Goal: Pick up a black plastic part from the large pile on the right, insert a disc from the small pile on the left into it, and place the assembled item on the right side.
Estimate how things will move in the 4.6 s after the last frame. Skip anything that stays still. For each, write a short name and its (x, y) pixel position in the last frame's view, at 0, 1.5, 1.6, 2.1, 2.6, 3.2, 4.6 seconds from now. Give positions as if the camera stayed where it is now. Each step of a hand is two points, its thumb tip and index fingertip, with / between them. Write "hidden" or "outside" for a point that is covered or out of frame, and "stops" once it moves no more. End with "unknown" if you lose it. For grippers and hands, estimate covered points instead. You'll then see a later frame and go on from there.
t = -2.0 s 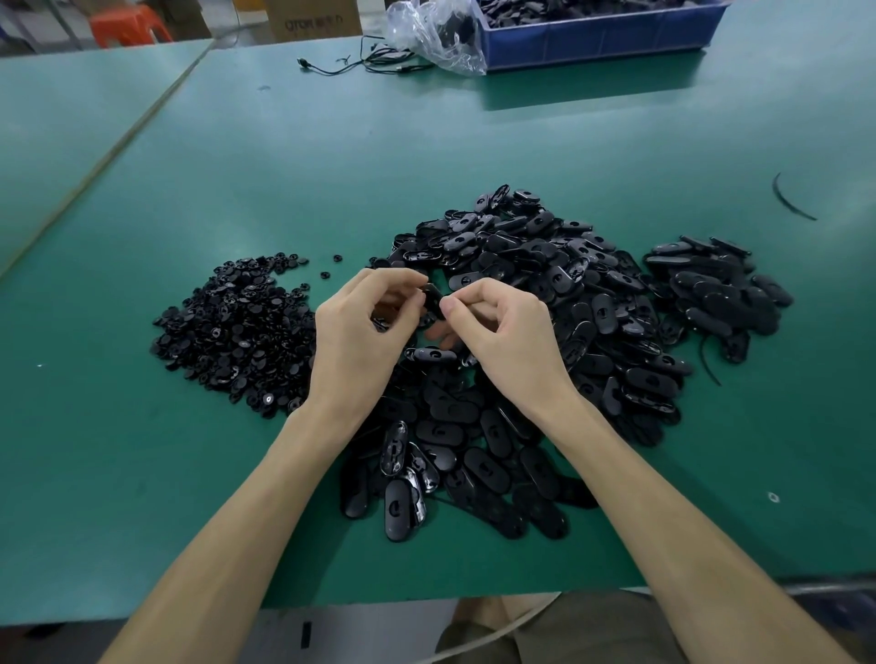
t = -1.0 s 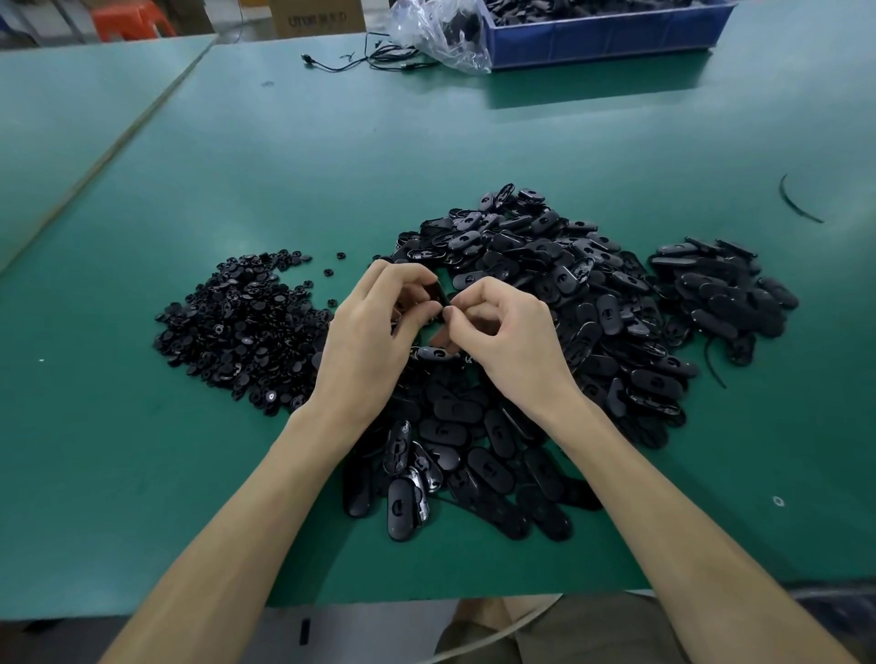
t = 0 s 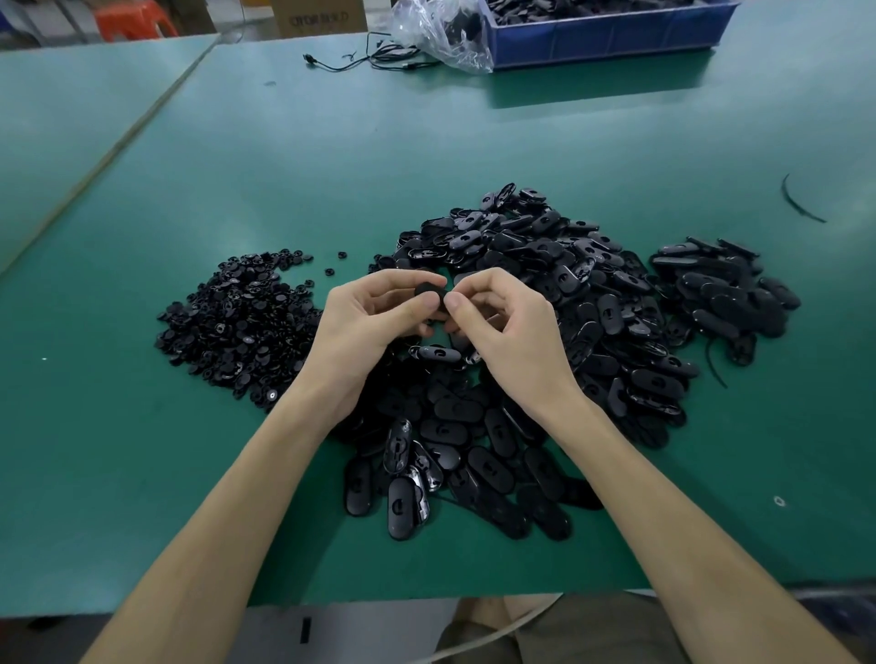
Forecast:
black oval plastic part: (435, 296) (441, 299) (444, 299) (444, 303) (446, 315) (445, 319) (449, 260)
left hand: (434, 303)/(439, 285) (424, 293)/(440, 290) (428, 295)/(441, 290) (438, 304)/(442, 293) (440, 317)/(447, 311) (439, 324)/(441, 320) (436, 268)/(444, 253)

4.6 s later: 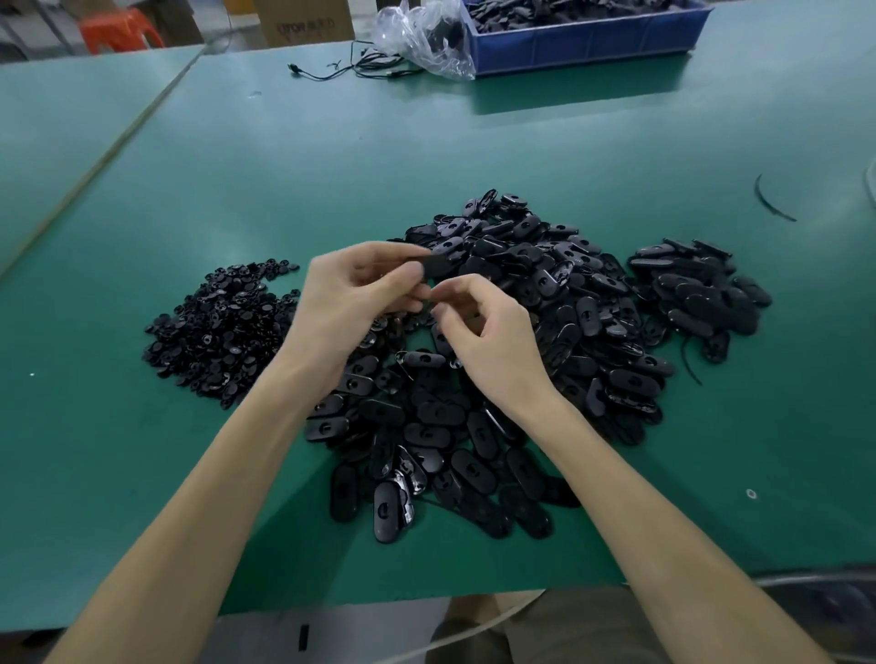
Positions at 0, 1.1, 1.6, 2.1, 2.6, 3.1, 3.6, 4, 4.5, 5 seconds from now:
black oval plastic part: (430, 267) (654, 282) stops
left hand: (416, 275)/(424, 261) (596, 223)/(618, 198) (328, 276)/(355, 265) (386, 308)/(361, 303) (371, 281)/(363, 289) (391, 287)/(373, 295) (430, 301)/(415, 302) (304, 290)/(249, 281) (323, 289)/(315, 284) (319, 275)/(314, 275)
right hand: (442, 307)/(432, 300) (443, 345)/(438, 315) (435, 329)/(430, 307) (430, 328)/(432, 304) (433, 326)/(431, 308) (432, 325)/(430, 307) (439, 313)/(428, 299) (445, 313)/(437, 302) stops

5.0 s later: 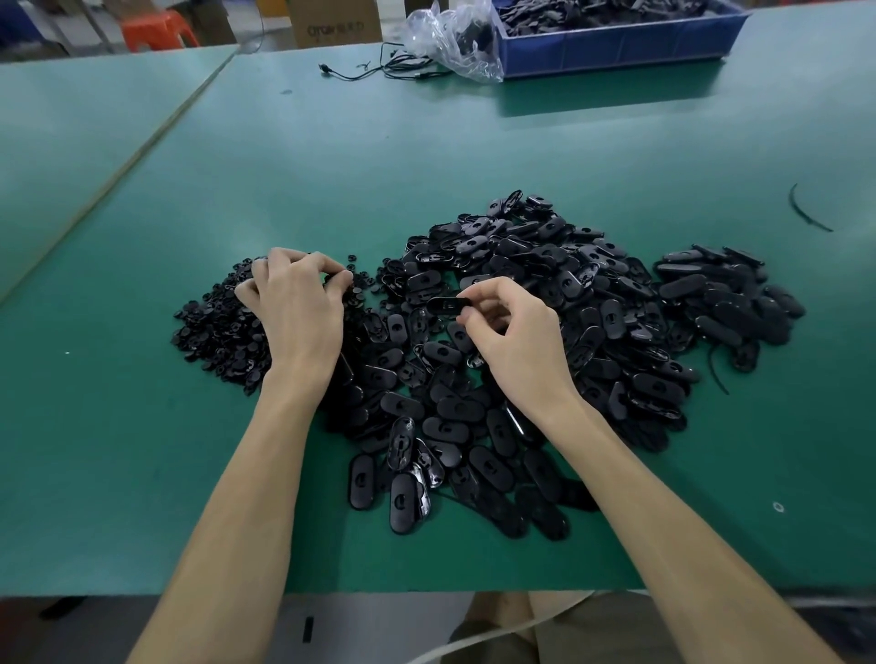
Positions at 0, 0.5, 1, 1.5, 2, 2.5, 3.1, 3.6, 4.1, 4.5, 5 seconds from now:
black oval plastic part: (449, 305) (449, 302) (465, 289) stops
small black disc: hidden (383, 257) (434, 266) (442, 269) (442, 268) (460, 285) hidden hidden hidden hidden hidden
left hand: (344, 269)/(339, 269) (382, 255)/(385, 259) (429, 276)/(431, 264) (434, 272)/(440, 262) (441, 277)/(444, 260) (453, 297)/(458, 280) (462, 309)/(463, 273) (467, 306)/(460, 268) (464, 298)/(461, 270) (459, 300)/(460, 273) (466, 306)/(462, 282)
right hand: (468, 309)/(461, 300) (467, 307)/(459, 297) (477, 298)/(470, 284) (478, 299)/(480, 280) (476, 298)/(478, 281) (478, 298)/(468, 290) (481, 288)/(476, 298) (478, 288)/(478, 301) (476, 292)/(484, 303) (474, 294)/(492, 288) (476, 296)/(476, 286)

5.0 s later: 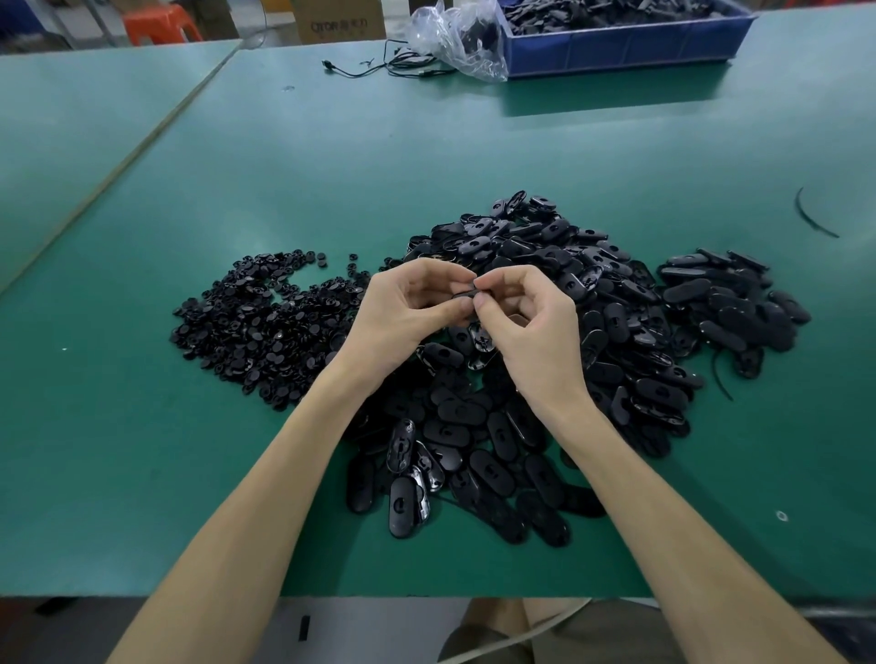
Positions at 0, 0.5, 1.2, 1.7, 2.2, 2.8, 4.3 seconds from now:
black oval plastic part: (471, 294) (471, 295) (467, 301) (479, 291) (477, 295) (531, 255) (715, 313)
left hand: (469, 307)/(465, 283) (461, 305)/(468, 290) (461, 311)/(467, 295) (470, 297)/(475, 283) (467, 300)/(472, 287) (512, 260)/(527, 244) (361, 276)/(381, 264)
right hand: (479, 297)/(479, 287) (484, 293)/(476, 277) (478, 303)/(471, 288) (486, 291)/(485, 271) (492, 294)/(483, 277) (475, 303)/(476, 295) (468, 328)/(450, 318)

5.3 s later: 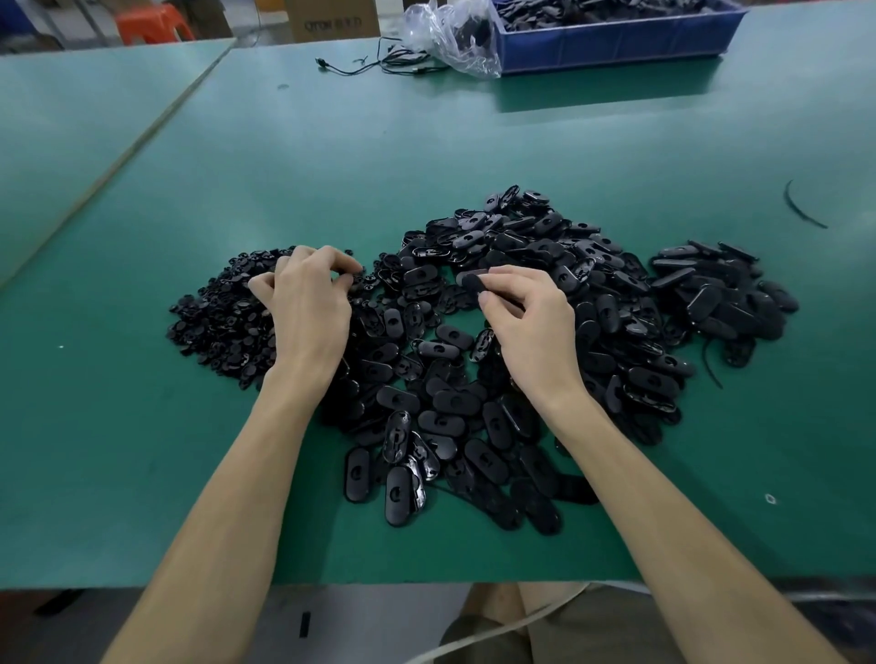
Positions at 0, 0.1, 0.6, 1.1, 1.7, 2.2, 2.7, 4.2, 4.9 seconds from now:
black oval plastic part: (476, 283) (475, 284) (471, 283) (476, 279) (466, 279) (460, 281) (470, 274) (448, 285) (457, 283)
small black disc: hidden hidden (418, 269) (432, 273) (446, 283) (449, 286) (451, 283) hidden hidden
left hand: (342, 273)/(354, 267) (341, 270)/(357, 267) (411, 275)/(411, 265) (425, 284)/(421, 273) (443, 291)/(438, 282) (445, 291)/(443, 281) (443, 289)/(444, 281) (433, 281)/(434, 271) (442, 280)/(444, 272)
right hand: (488, 294)/(480, 278) (488, 295)/(477, 281) (483, 290)/(475, 273) (478, 291)/(481, 274) (468, 292)/(476, 279) (455, 299)/(465, 291) (475, 289)/(473, 283) (459, 297)/(457, 296) (464, 293)/(464, 295)

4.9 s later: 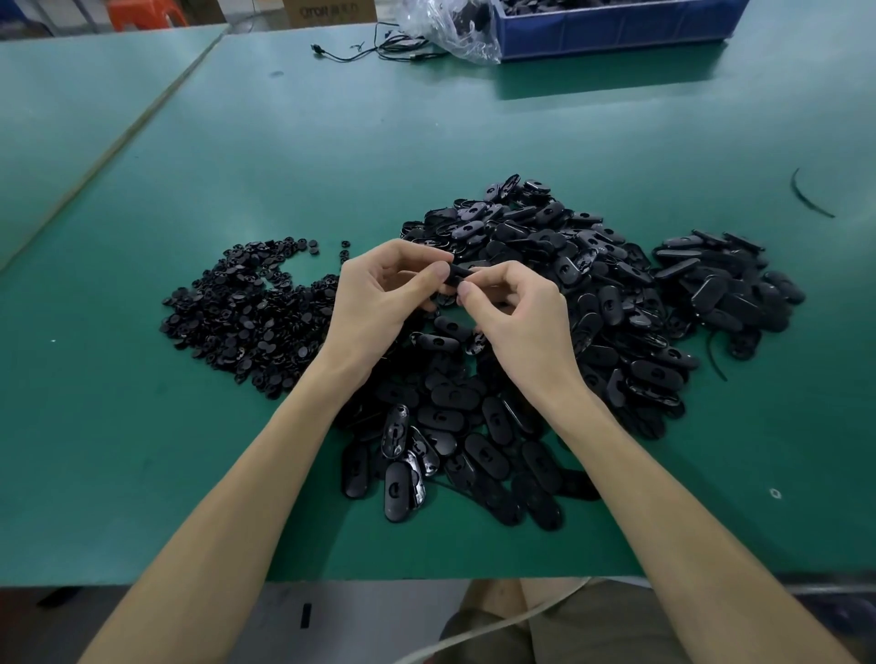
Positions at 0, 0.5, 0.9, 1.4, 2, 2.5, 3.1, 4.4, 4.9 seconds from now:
left hand: (441, 272)/(443, 264) (450, 285)/(445, 271) (449, 285)/(446, 271) (452, 286)/(445, 279) (445, 283)/(456, 279) (454, 289)/(454, 284) (454, 293)/(454, 286) (455, 289)/(464, 276) (454, 295)/(464, 280)
right hand: (464, 285)/(464, 288) (468, 282)/(467, 282) (468, 282)/(479, 277) (467, 280)/(474, 266) (484, 266)/(479, 262) (473, 272)/(471, 264) (471, 273)/(469, 267) (478, 273)/(473, 264) (479, 277)/(474, 269)

